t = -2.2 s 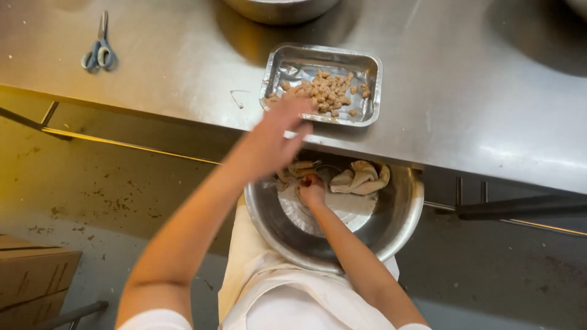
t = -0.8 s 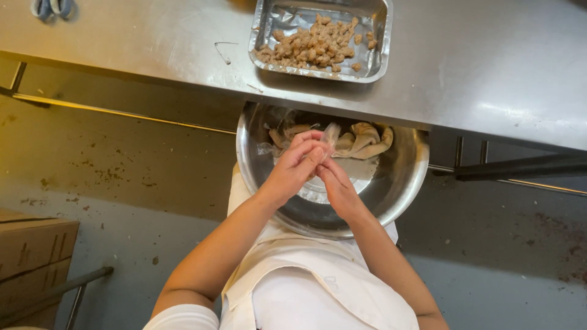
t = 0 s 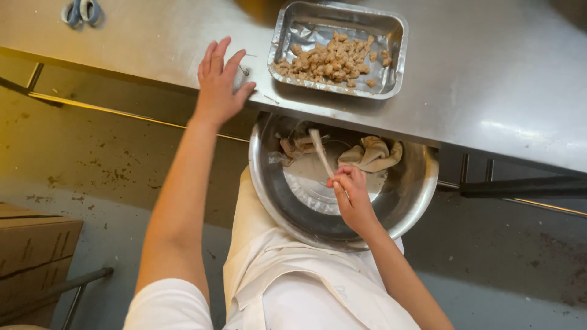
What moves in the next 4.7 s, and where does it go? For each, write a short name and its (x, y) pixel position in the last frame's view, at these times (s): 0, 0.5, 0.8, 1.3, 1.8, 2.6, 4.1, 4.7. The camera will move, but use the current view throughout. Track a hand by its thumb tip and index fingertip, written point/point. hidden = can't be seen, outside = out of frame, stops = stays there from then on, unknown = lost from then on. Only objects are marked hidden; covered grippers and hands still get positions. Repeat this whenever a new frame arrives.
off-white cloth with orange print: (371, 154) (371, 154) (371, 154) (371, 154) (371, 154) (371, 154) (376, 160) (389, 172)
small sausage in clear plastic wrap: (336, 180) (329, 176) (334, 179) (341, 183) (342, 188) (326, 186) (380, 205) (391, 200)
left hand: (252, 85)/(244, 53) (288, 133)/(297, 132) (331, 159)/(343, 162) (234, 60)/(238, 49) (272, 96)/(292, 73) (333, 162)/(336, 169) (361, 172)/(361, 169) (378, 174)/(379, 165)
right hand: (335, 183)/(327, 188) (345, 163)/(340, 160) (344, 161)/(341, 157) (351, 175)/(342, 175) (338, 182)/(333, 185) (333, 179)/(334, 175) (387, 191)/(379, 189) (398, 191)/(392, 187)

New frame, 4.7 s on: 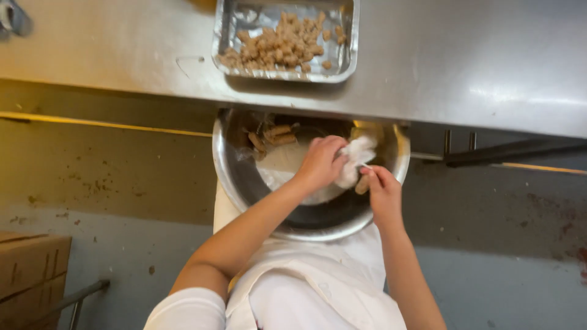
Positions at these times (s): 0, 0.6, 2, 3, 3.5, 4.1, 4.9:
off-white cloth with orange print: (356, 156) (333, 145) stops
small sausage in clear plastic wrap: (279, 130) (279, 130) (278, 201) (384, 197) (299, 178) (312, 173) (314, 185)
left hand: (347, 158)/(347, 149) (236, 62)/outside (252, 129)/(262, 144) (259, 70)/(261, 70) (309, 167)/(318, 175) (306, 169)/(310, 168) (314, 184)/(314, 183)
right hand: (370, 174)/(364, 170) (267, 145)/(270, 130) (282, 184)/(272, 188) (390, 190)/(377, 199) (304, 161)/(304, 157) (315, 168)/(312, 166) (317, 186)/(318, 179)

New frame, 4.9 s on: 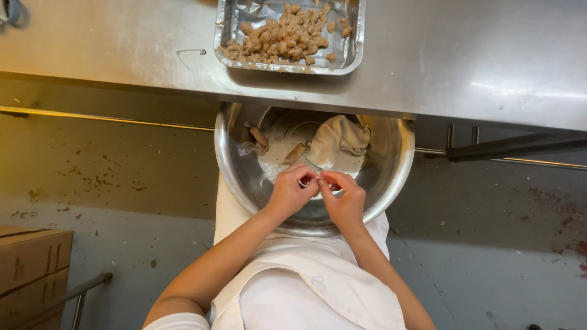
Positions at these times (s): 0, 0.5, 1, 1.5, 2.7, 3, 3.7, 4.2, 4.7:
off-white cloth with orange print: (338, 139) (345, 138) (355, 156) (329, 142) stops
small sausage in clear plastic wrap: (317, 182) (352, 188) (361, 184) hidden hidden hidden hidden hidden hidden
small sausage in clear plastic wrap: (295, 153) (295, 153) (295, 153) (295, 153) (307, 189) (319, 186) (357, 178) (342, 185) (309, 164)
left hand: (317, 180)/(318, 179) (330, 163)/(332, 166) (358, 148)/(352, 155) (298, 123)/(299, 122) (298, 171)/(312, 156) (301, 181)/(301, 173) (239, 102)/(264, 64) (259, 89)/(265, 52) (312, 160)/(318, 166)
right hand: (320, 183)/(321, 175) (355, 172)/(349, 171) (355, 177)/(349, 181) (300, 173)/(291, 168) (305, 167)/(300, 174) (311, 179)/(313, 183) (354, 173)/(345, 181) (329, 177)/(324, 184) (295, 153)/(303, 150)

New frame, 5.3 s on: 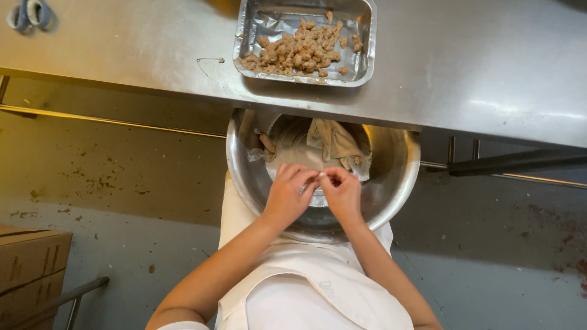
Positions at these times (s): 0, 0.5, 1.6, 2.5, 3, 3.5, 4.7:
small sausage in clear plastic wrap: (320, 181) (323, 194) (381, 200) hidden hidden hidden hidden
small sausage in clear plastic wrap: (267, 143) (267, 143) (267, 143) (267, 143) (273, 153) (296, 195) (396, 198)
left hand: (318, 183)/(317, 174) (318, 189)/(321, 186) (363, 172)/(361, 172) (303, 128)/(304, 122) (272, 157)/(265, 143) (275, 120)/(281, 138) (319, 100)/(316, 99)
right hand: (322, 176)/(321, 175) (326, 186)/(332, 178) (387, 185)/(379, 184) (307, 162)/(301, 161) (277, 141)/(274, 146) (300, 175)/(293, 179) (390, 184)/(381, 195)

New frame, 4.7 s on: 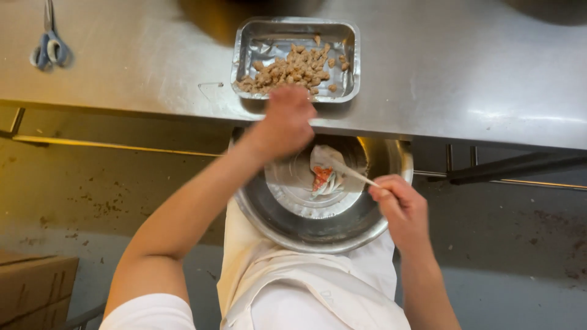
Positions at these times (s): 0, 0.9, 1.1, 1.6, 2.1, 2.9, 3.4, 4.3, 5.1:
metal safety pin: (209, 86) (209, 86) (209, 86) (252, 122) (303, 165) (226, 116) (188, 92) stops
off-white cloth with orange print: (326, 170) (326, 170) (326, 170) (326, 170) (326, 170) (326, 170) (326, 170) (326, 170) (335, 184)
small sausage in clear plastic wrap: (387, 202) (310, 186) (312, 182) (315, 183) (314, 176) (313, 182) (326, 193) (335, 200) (341, 189)
left hand: (309, 115)/(307, 113) (305, 164)/(309, 173) (315, 166)/(320, 171) (221, 117)/(207, 91) (296, 166)/(293, 170) (217, 88)/(226, 86) (320, 188)/(323, 186) (332, 194)/(329, 191) (342, 175)/(345, 176)
right hand: (379, 188)/(372, 199) (321, 168)/(318, 167) (316, 179)/(317, 175) (332, 172)/(327, 173) (322, 170)/(319, 170) (326, 175)/(321, 179) (328, 185)/(324, 184) (339, 199)/(332, 192) (340, 192)/(339, 191)

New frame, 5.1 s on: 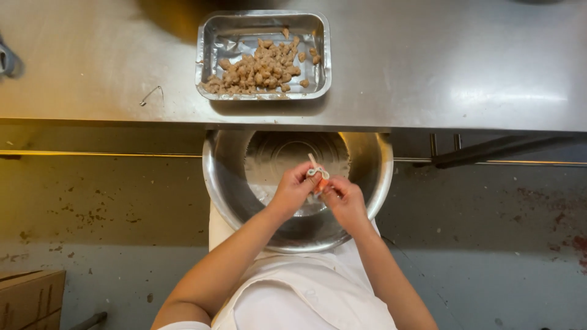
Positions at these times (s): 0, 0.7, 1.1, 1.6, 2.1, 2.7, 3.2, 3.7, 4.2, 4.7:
off-white cloth with orange print: (317, 181) (294, 167) stops
left hand: (321, 172)/(324, 173) (269, 36)/(271, 3) outside outside outside outside outside outside outside outside/(308, 9)
right hand: (322, 189)/(320, 188) (380, 89)/(376, 85) (373, 79)/(376, 67) (372, 77)/(375, 66) (373, 75)/(376, 65) outside outside unknown

